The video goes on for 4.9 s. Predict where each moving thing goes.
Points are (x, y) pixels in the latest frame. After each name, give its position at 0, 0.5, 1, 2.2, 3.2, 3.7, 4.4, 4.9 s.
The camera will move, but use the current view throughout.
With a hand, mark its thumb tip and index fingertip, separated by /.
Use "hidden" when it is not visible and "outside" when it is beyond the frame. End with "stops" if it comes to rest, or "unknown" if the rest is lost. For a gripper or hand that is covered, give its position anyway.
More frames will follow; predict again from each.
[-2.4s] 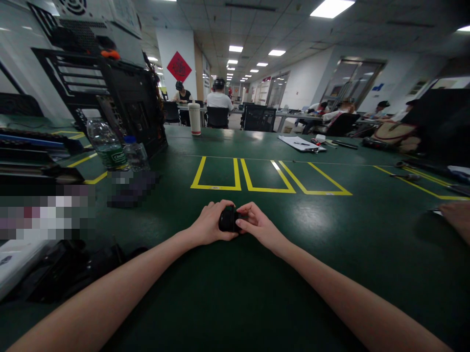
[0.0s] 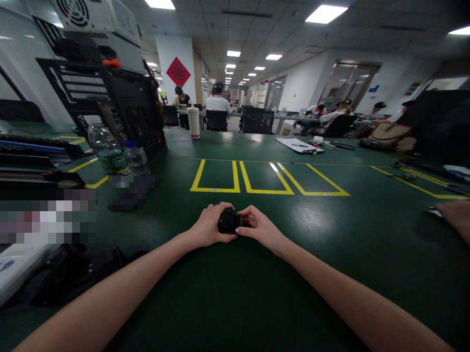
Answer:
right hand: (238, 232)/(240, 218) (235, 228)/(237, 213) (238, 224)/(237, 217) (236, 222)/(234, 215) (237, 228)/(235, 218) stops

